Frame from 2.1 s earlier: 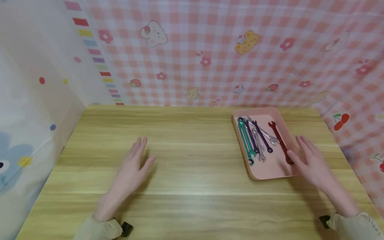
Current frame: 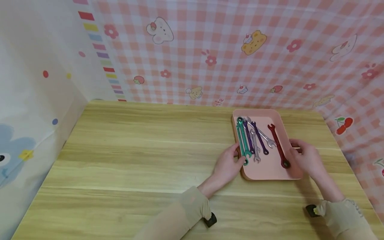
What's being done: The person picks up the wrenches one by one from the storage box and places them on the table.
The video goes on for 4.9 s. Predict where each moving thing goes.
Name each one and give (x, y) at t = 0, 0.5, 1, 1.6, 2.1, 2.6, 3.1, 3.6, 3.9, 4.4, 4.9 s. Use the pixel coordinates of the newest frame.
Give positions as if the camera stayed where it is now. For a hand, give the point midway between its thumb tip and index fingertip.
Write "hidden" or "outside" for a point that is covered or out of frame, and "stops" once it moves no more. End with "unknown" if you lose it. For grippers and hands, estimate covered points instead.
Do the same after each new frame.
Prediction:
pink plastic tray: (265, 144) (255, 144) (238, 145) (216, 146) (206, 146) (202, 146) stops
purple combination wrench: (260, 138) (252, 138) (236, 139) (216, 139) (206, 139) (203, 139) stops
silver open-end wrench: (255, 146) (246, 146) (230, 147) (209, 148) (199, 148) (195, 147) stops
purple combination wrench: (249, 137) (241, 136) (225, 138) (205, 138) (195, 138) (191, 138) stops
left hand: (239, 147) (228, 146) (212, 147) (191, 148) (180, 148) (177, 145) stops
right hand: (284, 143) (275, 144) (258, 145) (237, 147) (227, 146) (224, 146) (224, 143) (214, 135) (202, 128) (197, 126) (198, 131)

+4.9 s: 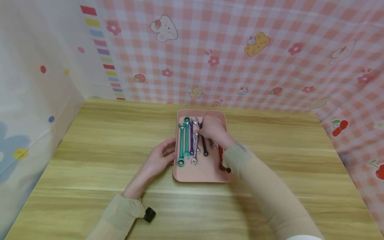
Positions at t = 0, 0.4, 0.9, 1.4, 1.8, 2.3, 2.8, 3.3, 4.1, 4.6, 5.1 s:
purple combination wrench: (203, 139) (204, 138) (206, 137) (205, 132) (205, 127) (214, 125) (241, 133) (245, 138) (241, 144) (238, 146) (237, 147)
right hand: (198, 131) (199, 130) (200, 130) (203, 124) (201, 119) (212, 116) (239, 122) (242, 129) (236, 135) (233, 138) (232, 138)

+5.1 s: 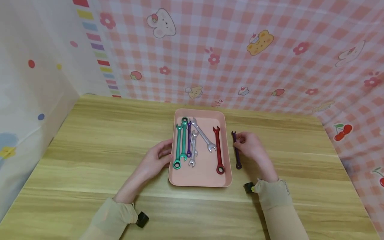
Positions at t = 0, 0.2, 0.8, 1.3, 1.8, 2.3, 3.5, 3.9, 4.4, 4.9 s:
right hand: (232, 140) (231, 141) (231, 140) (231, 140) (233, 130) (230, 129) (192, 138) (191, 141) (191, 139) (191, 136)

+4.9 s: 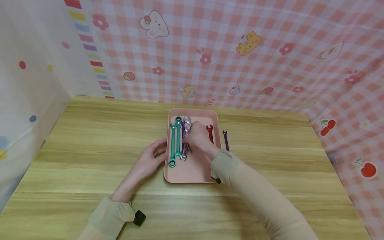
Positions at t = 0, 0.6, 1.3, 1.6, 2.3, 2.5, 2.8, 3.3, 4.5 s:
silver open-end wrench: (186, 145) (185, 144) (187, 140) (187, 138) (213, 127) (227, 132) (240, 135) (240, 140) (238, 149)
right hand: (185, 135) (184, 136) (186, 133) (184, 131) (210, 118) (223, 123) (236, 126) (235, 133) (233, 142)

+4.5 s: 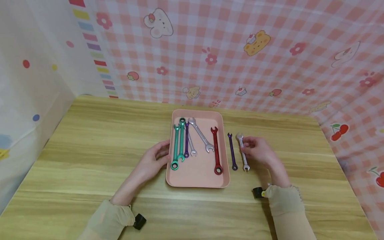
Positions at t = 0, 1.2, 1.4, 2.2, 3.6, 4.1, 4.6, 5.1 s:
right hand: (238, 145) (238, 144) (239, 143) (222, 126) (186, 125) (186, 127) (188, 132) (189, 128)

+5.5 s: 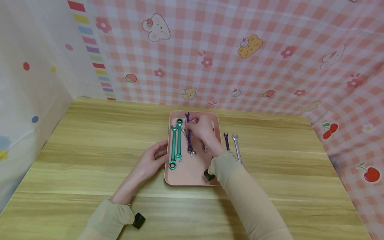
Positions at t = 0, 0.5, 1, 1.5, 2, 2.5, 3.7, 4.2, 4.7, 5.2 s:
purple combination wrench: (189, 132) (195, 129) (216, 130) (236, 138) (246, 138) (253, 141) (249, 151) stops
right hand: (186, 123) (192, 119) (214, 121) (234, 128) (243, 128) (249, 131) (244, 141) stops

